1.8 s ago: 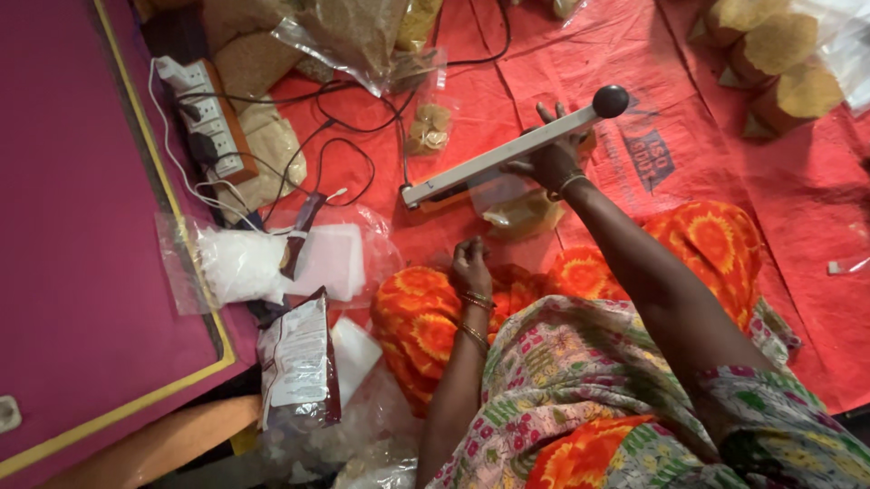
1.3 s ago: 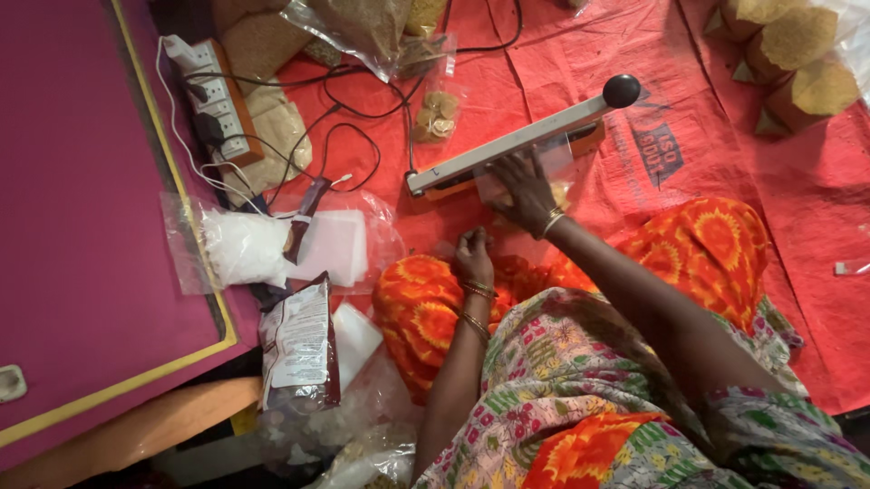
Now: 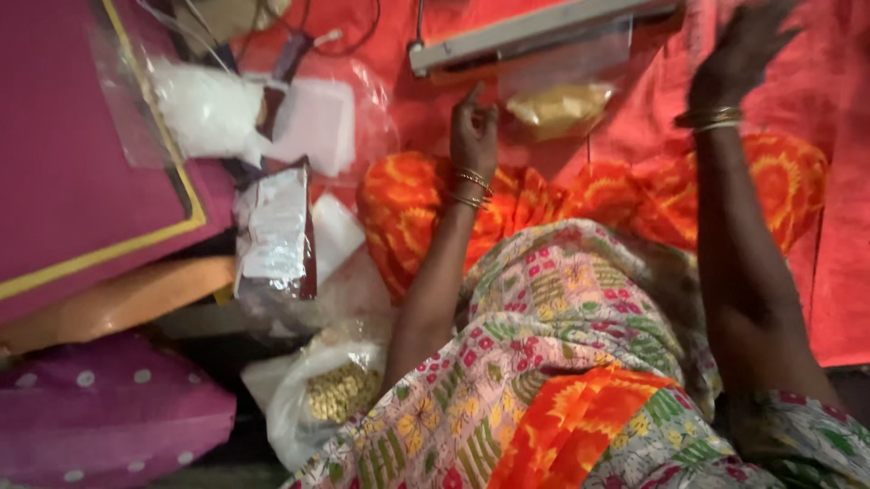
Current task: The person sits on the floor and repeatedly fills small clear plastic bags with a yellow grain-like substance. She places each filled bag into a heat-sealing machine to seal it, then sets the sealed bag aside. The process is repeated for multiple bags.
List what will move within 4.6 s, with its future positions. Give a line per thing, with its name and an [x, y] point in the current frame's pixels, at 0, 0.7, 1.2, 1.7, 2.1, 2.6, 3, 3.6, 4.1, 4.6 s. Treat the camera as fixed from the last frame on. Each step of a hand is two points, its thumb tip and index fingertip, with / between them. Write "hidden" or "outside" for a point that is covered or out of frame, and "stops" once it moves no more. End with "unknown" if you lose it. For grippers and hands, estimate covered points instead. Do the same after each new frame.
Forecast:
small clear bag of yellow grain: [560, 103] [546, 115] [557, 109] [600, 233] [598, 214] [596, 61] hidden hidden hidden hidden
small clear bag of yellow grain: outside outside outside outside outside outside outside outside [762, 121] [568, 147]
left hand: [495, 110]/[479, 85] [498, 104]/[496, 94] [513, 96]/[522, 95] [552, 136]/[562, 177] [441, 160]/[462, 138] [433, 188]/[419, 178] [436, 188]/[429, 184] [429, 184]/[425, 186] [431, 173]/[426, 178] [420, 184]/[416, 187]

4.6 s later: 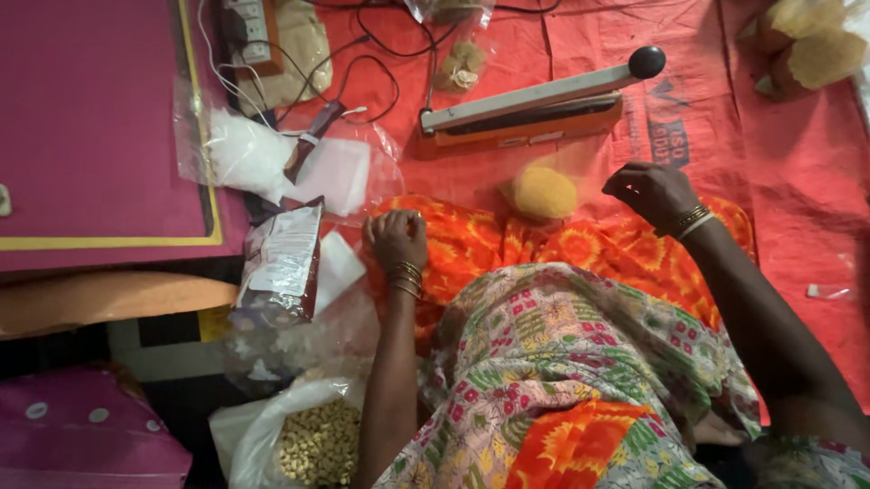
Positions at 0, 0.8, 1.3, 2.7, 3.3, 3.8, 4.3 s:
orange and grey heat sealer: [530, 107] [530, 107] [530, 107] [530, 107] [530, 107] [530, 107] [531, 86]
small clear bag of yellow grain: [542, 193] [552, 190] [555, 187] [542, 193] [538, 188] [530, 165] [532, 162]
left hand: [418, 217]/[415, 220] [516, 189]/[516, 167] [533, 182]/[532, 173] [502, 176]/[505, 178] [496, 169]/[498, 173] [484, 146]/[485, 156] [482, 146]/[482, 150]
right hand: [615, 192]/[608, 191] [599, 208]/[608, 184] [599, 199]/[599, 190] [591, 172]/[584, 177] [588, 156]/[581, 165] [580, 124]/[577, 138] [650, 69]/[659, 58]

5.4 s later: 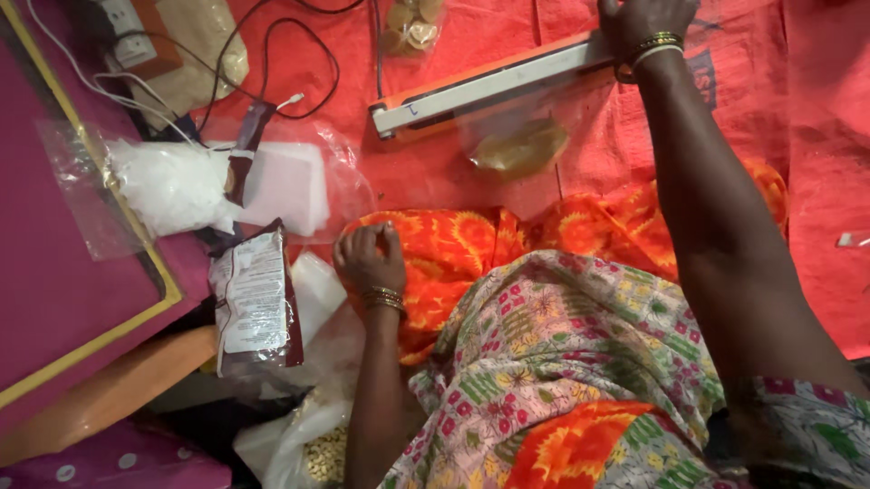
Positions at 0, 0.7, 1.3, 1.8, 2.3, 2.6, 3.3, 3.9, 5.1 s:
orange and grey heat sealer: [506, 82] [509, 88] [511, 85] [511, 85] [511, 85] [510, 87] [513, 82] [529, 74] [529, 74]
small clear bag of yellow grain: [519, 145] [519, 145] [519, 145] [519, 145] [519, 145] [519, 145] [523, 148] [539, 191] outside
left hand: [390, 224]/[385, 228] [386, 219]/[382, 227] [387, 222]/[385, 230] [382, 223]/[382, 233] [383, 221]/[381, 231] [413, 191]/[405, 189] [476, 131]/[477, 120] [507, 171]/[515, 172] [643, 421]/[669, 412]
right hand: outside/[633, 8] outside [541, 92]/[589, 37] [474, 163]/[482, 106] [601, 75]/[639, 28] [665, 13]/outside [609, 30]/outside [682, 129]/[668, 105] outside

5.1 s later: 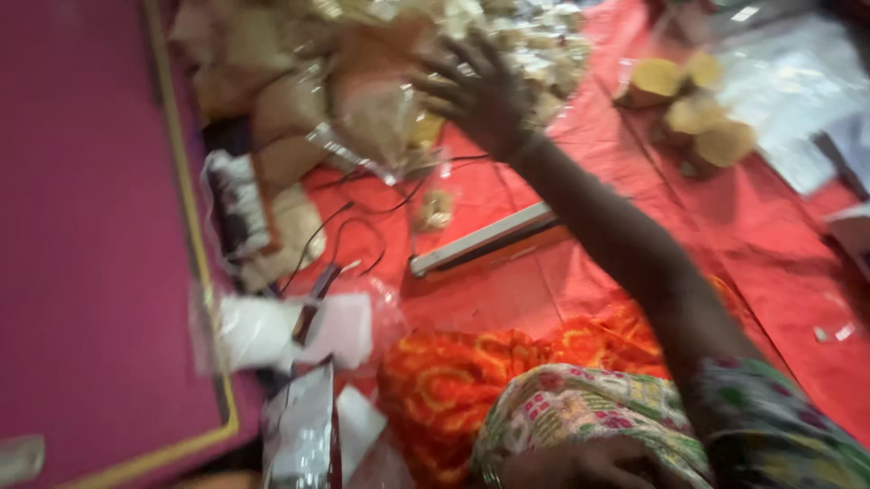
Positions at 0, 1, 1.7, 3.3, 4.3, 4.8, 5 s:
small clear bag of yellow grain: [719, 147] [719, 142] [661, 220] [572, 298] [585, 271] [585, 271] [579, 281]
left hand: [589, 402]/[610, 398] [474, 370]/[478, 368] [494, 378]/[496, 374] [572, 254]/[596, 281] [628, 206]/[616, 176] [553, 337]/[540, 305] [546, 322]/[536, 320]
right hand: [455, 79]/[424, 77] [727, 128]/[743, 125] [660, 234]/[667, 237] [561, 318]/[555, 313] [695, 209]/[695, 207] [614, 280]/[584, 270] [586, 274]/[575, 267]

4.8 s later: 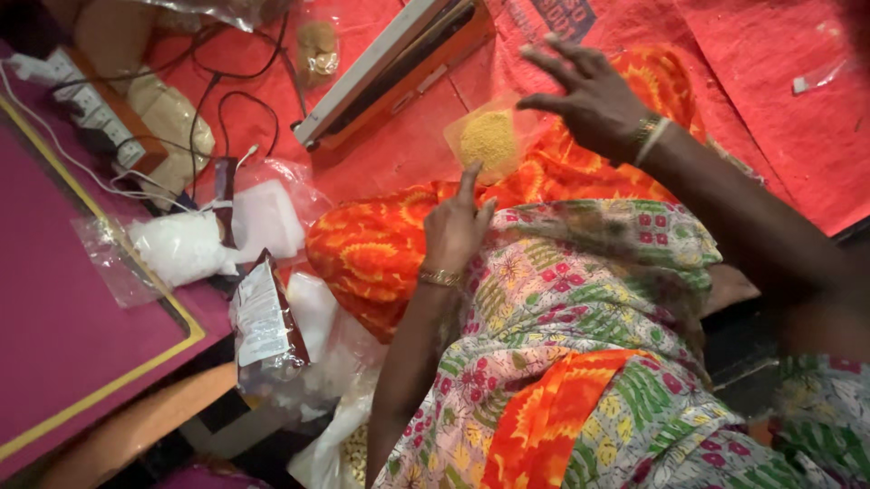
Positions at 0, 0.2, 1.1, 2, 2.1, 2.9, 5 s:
small clear bag of yellow grain: [488, 143] [489, 156] [451, 152] [441, 148] [436, 143] [439, 144] [441, 110]
left hand: [493, 200]/[475, 162] [485, 181]/[474, 179] [430, 165]/[418, 147] [393, 136]/[398, 133] [394, 137]/[397, 133] [401, 140]/[411, 145] [378, 145]/[379, 143]
right hand: [568, 106]/[529, 100] [531, 106]/[517, 98] [520, 130]/[510, 101] [496, 81]/[492, 90] [490, 81]/[488, 88] [484, 76]/[484, 84] unknown

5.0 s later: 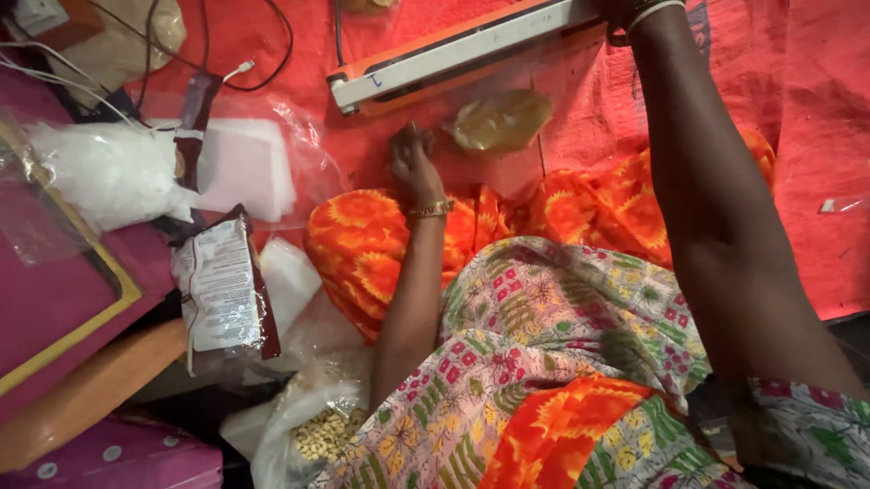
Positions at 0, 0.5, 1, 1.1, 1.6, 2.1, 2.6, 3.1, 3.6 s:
orange and grey heat sealer: hidden hidden [482, 34] [492, 38] [491, 34] [491, 34] [491, 34] [478, 40] [492, 55]
small clear bag of yellow grain: [500, 120] [500, 120] [501, 118] [504, 123] [500, 116] [519, 108] [502, 115] stops
left hand: [415, 128]/[416, 124] [440, 139]/[433, 137] [467, 142]/[450, 122] [472, 147]/[453, 120] [475, 147]/[451, 117] [470, 149]/[445, 123] [458, 147]/[435, 119] [448, 142]/[426, 120] [445, 102]/[450, 97]

